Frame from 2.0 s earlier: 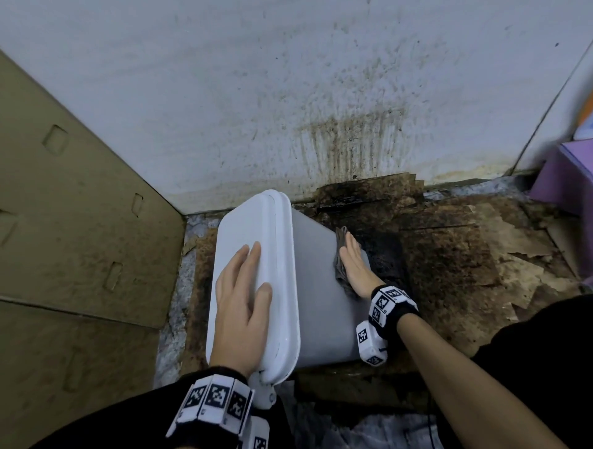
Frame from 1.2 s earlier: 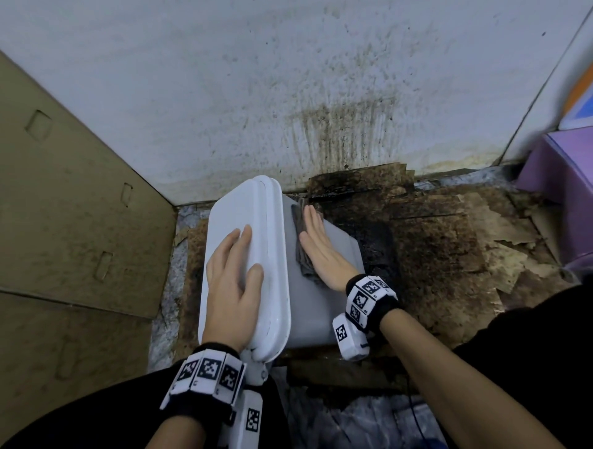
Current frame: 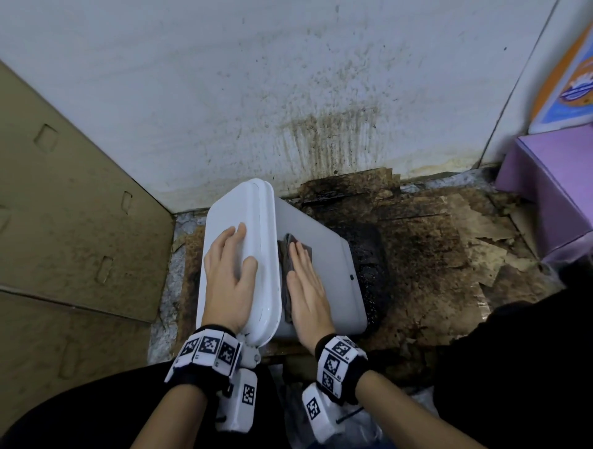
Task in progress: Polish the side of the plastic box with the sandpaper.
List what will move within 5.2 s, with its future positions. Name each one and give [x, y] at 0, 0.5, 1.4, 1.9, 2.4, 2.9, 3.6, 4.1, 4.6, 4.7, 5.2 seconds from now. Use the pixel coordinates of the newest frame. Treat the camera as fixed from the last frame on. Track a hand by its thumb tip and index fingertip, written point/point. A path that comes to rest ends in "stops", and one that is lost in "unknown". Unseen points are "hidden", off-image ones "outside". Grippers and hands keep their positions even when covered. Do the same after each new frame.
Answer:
folded dark grey-brown sandpaper: [289, 268] [337, 287] [334, 296] [299, 282] [322, 286] [297, 276] [335, 288] [296, 262] [302, 242] [313, 243] [336, 255]
right hand: [293, 271]/[294, 244] [340, 286]/[344, 268] [337, 298]/[339, 275] [302, 286]/[304, 257] [328, 290]/[326, 265] [299, 282]/[302, 253] [336, 291]/[338, 269] [298, 269]/[298, 241] [303, 240]/[305, 217] [311, 238]/[313, 218] [338, 248]/[339, 235]

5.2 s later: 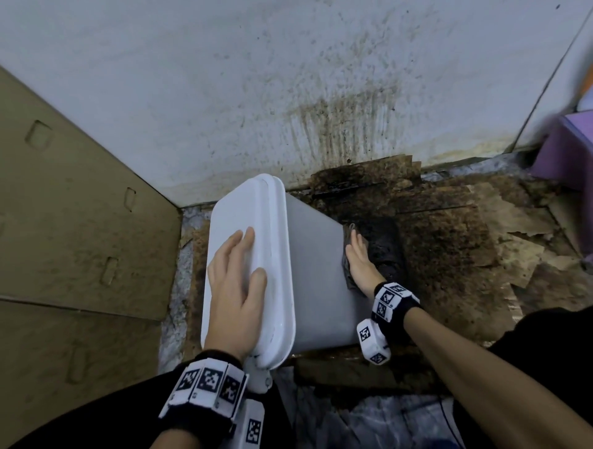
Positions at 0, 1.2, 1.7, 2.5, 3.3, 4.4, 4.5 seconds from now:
grey plastic box with white lid: [283, 273] [292, 278] [301, 275] [328, 283] [340, 280] [328, 276] [330, 283]
folded dark grey-brown sandpaper: [349, 256] [336, 274] [351, 257] [385, 245] [399, 244] [439, 232] [442, 242]
left hand: [258, 268]/[253, 234] [279, 262]/[267, 225] [314, 247]/[315, 219] [321, 280]/[283, 274] [295, 271]/[278, 265] [259, 273]/[249, 255] [258, 267]/[240, 242]
right hand: [352, 248]/[352, 234] [338, 278]/[335, 262] [359, 247]/[350, 223] [389, 256]/[393, 228] [396, 248]/[418, 221] [452, 227]/[453, 200] [455, 248]/[462, 221]

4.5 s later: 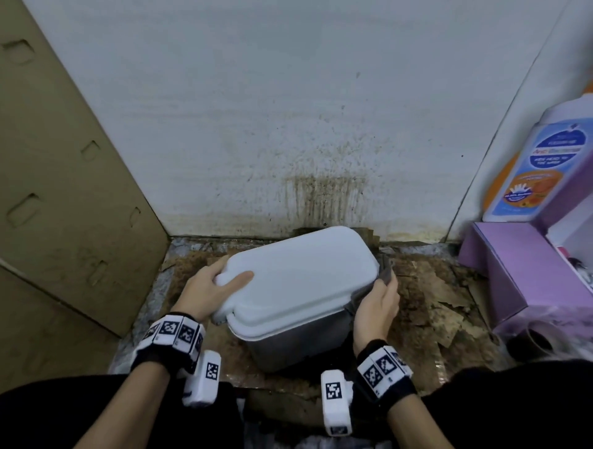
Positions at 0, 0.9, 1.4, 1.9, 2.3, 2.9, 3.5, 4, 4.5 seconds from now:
grey plastic box with white lid: [298, 294] [294, 291] [296, 295] [288, 298] [271, 289] [255, 279] [246, 277] [242, 276] [231, 278]
folded dark grey-brown sandpaper: [377, 278] [371, 269] [370, 290] [357, 288] [335, 271] [325, 281] [283, 251] [265, 255] [295, 289]
left hand: [250, 271]/[238, 255] [233, 283]/[219, 280] [235, 272]/[227, 261] [307, 269]/[297, 243] [321, 259]/[317, 233] [281, 255]/[283, 222] [259, 251]/[263, 217] [253, 239]/[247, 217] [222, 236]/[225, 212]
right hand: [384, 281]/[391, 266] [377, 266]/[367, 247] [378, 283]/[383, 267] [368, 281]/[368, 268] [340, 276]/[340, 257] [336, 269]/[333, 259] [291, 254]/[292, 238] [270, 259]/[275, 236] [300, 289]/[306, 274]

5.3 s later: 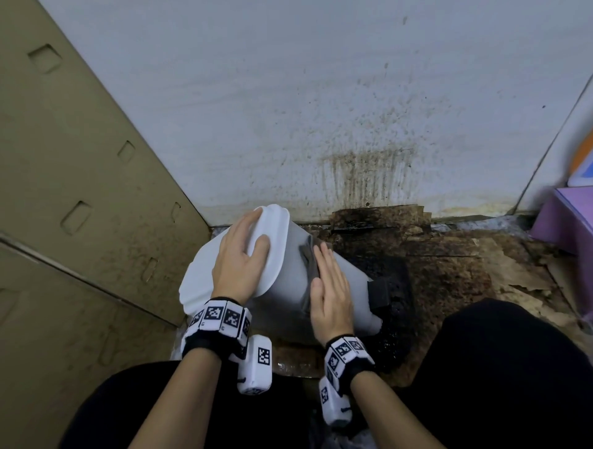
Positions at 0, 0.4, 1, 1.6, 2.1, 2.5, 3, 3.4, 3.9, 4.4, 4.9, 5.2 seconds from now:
grey plastic box with white lid: [276, 276] [276, 276] [278, 274] [284, 276] [285, 275] stops
folded dark grey-brown sandpaper: [310, 268] [348, 290] [307, 253] [360, 281] [317, 244] [355, 279] [321, 257] [354, 298] [323, 252] [339, 245] [354, 263] [323, 243]
left hand: [262, 236]/[261, 209] [266, 237]/[263, 208] [276, 237]/[273, 208] [294, 243]/[292, 212] [291, 242]/[289, 211] [291, 239]/[287, 209] [289, 236]/[286, 208] [289, 236]/[285, 208] [289, 237]/[285, 208] [300, 240]/[296, 209] [299, 237]/[295, 207] [297, 236]/[294, 207]
right hand: [319, 276]/[319, 248] [358, 297]/[360, 277] [320, 254]/[320, 229] [367, 270]/[361, 262] [328, 232]/[322, 217] [362, 275]/[361, 259] [329, 267]/[332, 240] [362, 304]/[366, 281] [327, 268]/[336, 243] [349, 248]/[339, 238] [366, 258]/[355, 250] [333, 241]/[332, 222]

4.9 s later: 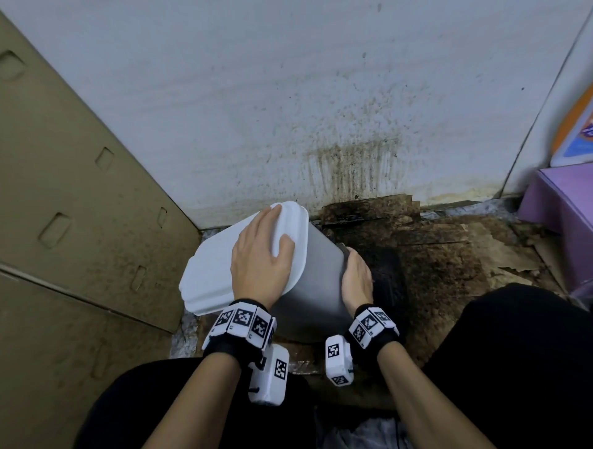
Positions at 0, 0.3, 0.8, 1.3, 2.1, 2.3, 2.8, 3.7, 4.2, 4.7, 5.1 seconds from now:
grey plastic box with white lid: [273, 272] [275, 272] [275, 272] [273, 273] [314, 278] [320, 280] [330, 284] [336, 282] [333, 283] [345, 276] [342, 276]
folded dark grey-brown sandpaper: [344, 257] [311, 240] [318, 236] [310, 240] [385, 234] [403, 244] [420, 258] [426, 287] [418, 257] [412, 299] [404, 277]
left hand: [284, 235]/[279, 205] [282, 234]/[278, 205] [282, 232]/[277, 202] [281, 230]/[288, 204] [251, 262]/[221, 260] [269, 264]/[224, 271] [283, 268]/[239, 272] [287, 244]/[244, 252] [336, 278]/[306, 285] [322, 260]/[311, 262] [326, 272]/[310, 281]
right hand: [355, 251]/[344, 244] [320, 237]/[318, 218] [319, 242]/[321, 223] [323, 223]/[322, 207] [387, 240]/[393, 216] [395, 245]/[407, 223] [392, 261]/[418, 234] [396, 283]/[441, 270] [392, 258]/[401, 236] [384, 291]/[417, 275] [382, 273]/[397, 257]

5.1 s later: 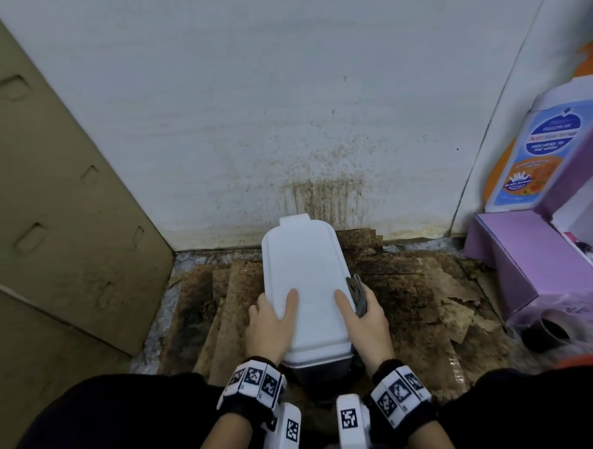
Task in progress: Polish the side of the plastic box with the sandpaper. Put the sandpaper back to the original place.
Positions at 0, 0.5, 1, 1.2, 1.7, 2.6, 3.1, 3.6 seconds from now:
folded dark grey-brown sandpaper: [357, 294] [354, 295] [305, 286] [303, 301] [320, 317] outside [581, 386] [548, 389]
left hand: [291, 289]/[277, 299] [290, 284]/[280, 287] [260, 282]/[262, 278] [259, 279]/[269, 272] [292, 291]/[294, 283] outside [550, 350]/[547, 343] [525, 363]/[518, 352]
right hand: [338, 290]/[352, 278] [354, 298]/[355, 283] [303, 300]/[294, 280] [288, 317]/[278, 297] [346, 307]/[349, 305] outside outside [590, 400]/[587, 402]

